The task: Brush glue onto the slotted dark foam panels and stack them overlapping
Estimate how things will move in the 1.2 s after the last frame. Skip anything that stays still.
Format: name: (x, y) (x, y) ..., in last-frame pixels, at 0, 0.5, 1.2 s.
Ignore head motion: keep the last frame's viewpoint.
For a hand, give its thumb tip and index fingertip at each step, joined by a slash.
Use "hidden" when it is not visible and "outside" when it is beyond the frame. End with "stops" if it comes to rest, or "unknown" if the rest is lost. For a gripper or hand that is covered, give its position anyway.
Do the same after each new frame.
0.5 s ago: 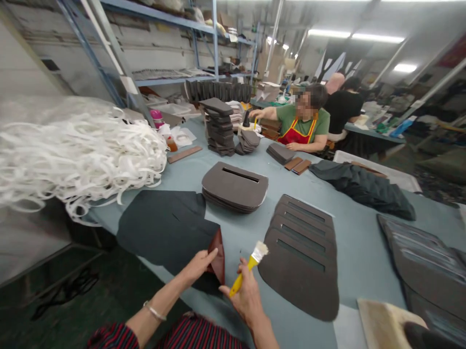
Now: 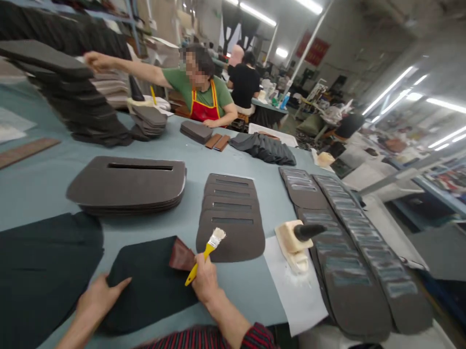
yellow-handled glue brush: (207, 252) (271, 242) (272, 242)
dark green fabric piece with brown underside: (151, 282) (227, 257) (230, 258)
left hand: (131, 272)/(118, 274) (204, 252)/(200, 247) (200, 247)/(202, 243)
right hand: (201, 271)/(196, 263) (264, 247)/(263, 245) (265, 249)/(261, 243)

